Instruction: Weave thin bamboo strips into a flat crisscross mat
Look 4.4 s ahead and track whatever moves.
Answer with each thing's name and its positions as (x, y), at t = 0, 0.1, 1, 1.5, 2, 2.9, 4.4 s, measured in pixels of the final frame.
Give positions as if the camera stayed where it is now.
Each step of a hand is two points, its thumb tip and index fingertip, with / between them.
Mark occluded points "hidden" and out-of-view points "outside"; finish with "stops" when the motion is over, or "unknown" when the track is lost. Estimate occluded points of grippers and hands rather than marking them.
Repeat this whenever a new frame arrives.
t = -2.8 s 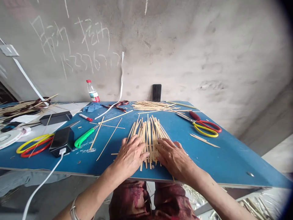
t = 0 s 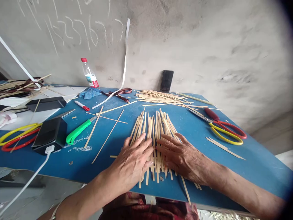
left hand: (151, 159)/(156, 149) (151, 158)/(155, 149) (149, 159)/(154, 157) (148, 160)/(154, 157) (152, 164)/(157, 156) (158, 174)/(155, 159) (99, 147)/(102, 141)
right hand: (166, 161)/(154, 149) (167, 160)/(155, 149) (165, 160)/(157, 156) (164, 160)/(158, 157) (164, 160)/(159, 159) (165, 161)/(158, 157) (166, 165)/(158, 162)

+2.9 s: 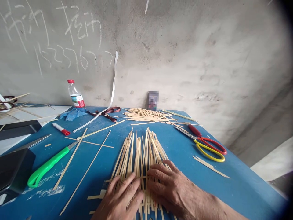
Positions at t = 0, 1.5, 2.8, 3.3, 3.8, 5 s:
long flat bamboo strip: (70, 159) (70, 159) (70, 154) (73, 153) (97, 154) (111, 193)
left hand: (146, 217)/(143, 193) (74, 188)/(80, 177) (57, 178)/(56, 182) (49, 182)/(54, 184) (78, 201)/(77, 211) outside
right hand: (153, 196)/(147, 190) (155, 201)/(146, 197) unknown

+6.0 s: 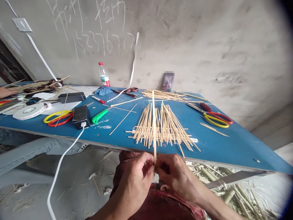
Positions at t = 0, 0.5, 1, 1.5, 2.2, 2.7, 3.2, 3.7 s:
long flat bamboo strip: (154, 125) (158, 143) (162, 153) (165, 156) (172, 163) (177, 160) (170, 153) (171, 155)
left hand: (152, 165)/(155, 169) (160, 178)/(165, 169) (162, 186)/(163, 165) (162, 197)/(161, 161) (163, 208)/(164, 170) (168, 207)/(168, 177) (166, 177)/(161, 181) (167, 179)/(156, 185)
right hand: (162, 173)/(165, 175) (163, 182)/(165, 187) (163, 180)/(168, 186) (161, 172)/(165, 183) (169, 175)/(170, 179) (174, 171)/(172, 179) (159, 177)/(156, 184) (161, 180)/(161, 187)

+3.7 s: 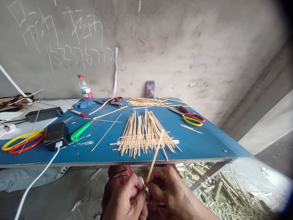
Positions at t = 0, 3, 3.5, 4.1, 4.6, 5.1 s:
long flat bamboo strip: (153, 161) hidden hidden (151, 125) (146, 126) (147, 130)

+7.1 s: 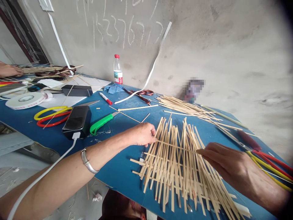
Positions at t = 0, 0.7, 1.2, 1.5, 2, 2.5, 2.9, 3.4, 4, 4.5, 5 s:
long flat bamboo strip: (192, 151) (198, 150) hidden hidden hidden hidden hidden (217, 161) stops
left hand: (155, 141)/(154, 139) (151, 139)/(153, 137) (152, 135)/(151, 135) (152, 136)/(152, 135) (153, 136)/(153, 136) (154, 142)/(154, 143) (153, 140)/(153, 143) (156, 138)/(152, 142) (153, 140)/(151, 144) (153, 146)/(149, 150) (152, 146)/(148, 153)
right hand: (207, 155)/(199, 154) (226, 160)/(220, 163) (166, 139)/(161, 142) (162, 137)/(160, 140) (161, 139)/(161, 142) (160, 139)/(162, 143) (160, 136)/(160, 138) (159, 137)/(160, 138) (162, 158)/(158, 158) (173, 172)/(161, 162) (174, 173)/(164, 163)

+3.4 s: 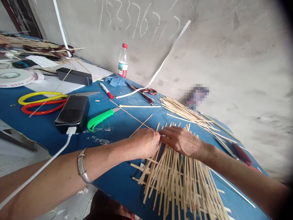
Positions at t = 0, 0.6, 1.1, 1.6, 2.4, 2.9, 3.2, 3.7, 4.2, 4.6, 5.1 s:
left hand: (158, 142)/(154, 146) (156, 144)/(153, 149) (156, 151)/(151, 155) (154, 152)/(150, 158) (146, 168)/(152, 166) (146, 167)/(150, 170) (147, 166)/(152, 169) (146, 167)/(153, 166) (144, 170)/(153, 164) (146, 169)/(153, 166) (145, 171)/(154, 167)
right hand: (162, 142)/(163, 143) (166, 166)/(160, 165) (175, 183)/(164, 170) (177, 184)/(166, 172) (164, 172)/(155, 162) (165, 157)/(160, 155) (163, 157)/(154, 147) (165, 149)/(163, 152) (165, 147)/(156, 144) (167, 146)/(156, 141) (160, 124)/(158, 121)

